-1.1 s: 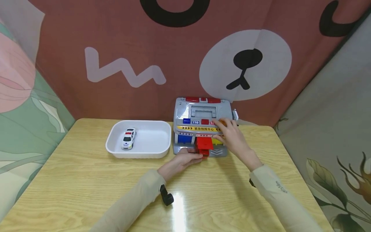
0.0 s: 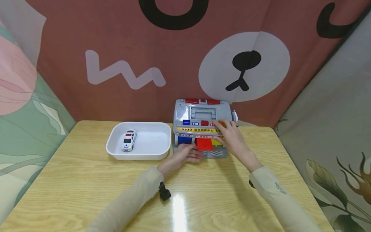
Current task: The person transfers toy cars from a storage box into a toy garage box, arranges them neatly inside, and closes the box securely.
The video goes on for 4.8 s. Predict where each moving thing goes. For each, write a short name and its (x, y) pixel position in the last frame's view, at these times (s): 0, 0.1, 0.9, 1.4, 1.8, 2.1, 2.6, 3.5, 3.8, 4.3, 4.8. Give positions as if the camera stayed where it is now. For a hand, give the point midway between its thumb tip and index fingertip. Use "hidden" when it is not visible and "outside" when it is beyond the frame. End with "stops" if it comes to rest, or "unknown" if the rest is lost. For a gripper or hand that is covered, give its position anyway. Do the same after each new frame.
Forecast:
left hand: (199, 147) (199, 145) (200, 137) (201, 137) (197, 141) (190, 143) (180, 140) (187, 127) stops
right hand: (214, 130) (214, 130) (214, 131) (214, 131) (214, 131) (214, 131) (214, 130) (214, 131) (213, 130) (206, 128) (201, 130)

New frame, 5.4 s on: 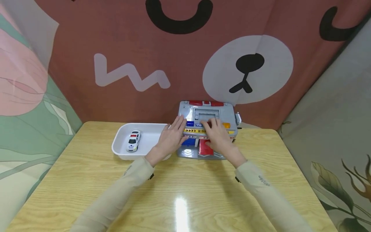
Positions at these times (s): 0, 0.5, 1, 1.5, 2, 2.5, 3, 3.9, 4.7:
right hand: (204, 132) (204, 132) (204, 131) (204, 130) (203, 131) (207, 129) (217, 130) stops

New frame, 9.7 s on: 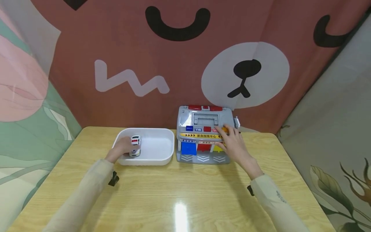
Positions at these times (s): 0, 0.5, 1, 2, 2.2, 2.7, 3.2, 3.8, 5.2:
white toy police car: (135, 146) (137, 145) (142, 144) (145, 145) (147, 151) (152, 163) (162, 165) (179, 167) (188, 159)
left hand: (137, 147) (138, 148) (141, 148) (143, 148) (144, 155) (151, 166) (161, 169) (177, 173) (187, 162)

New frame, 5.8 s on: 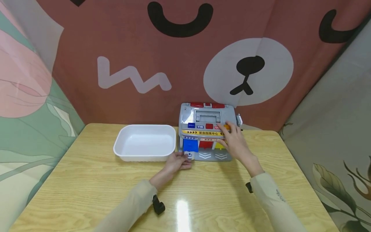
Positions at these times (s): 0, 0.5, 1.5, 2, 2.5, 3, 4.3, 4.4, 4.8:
left hand: (189, 156) (189, 155) (188, 144) (188, 140) (189, 141) (181, 146) (197, 128) stops

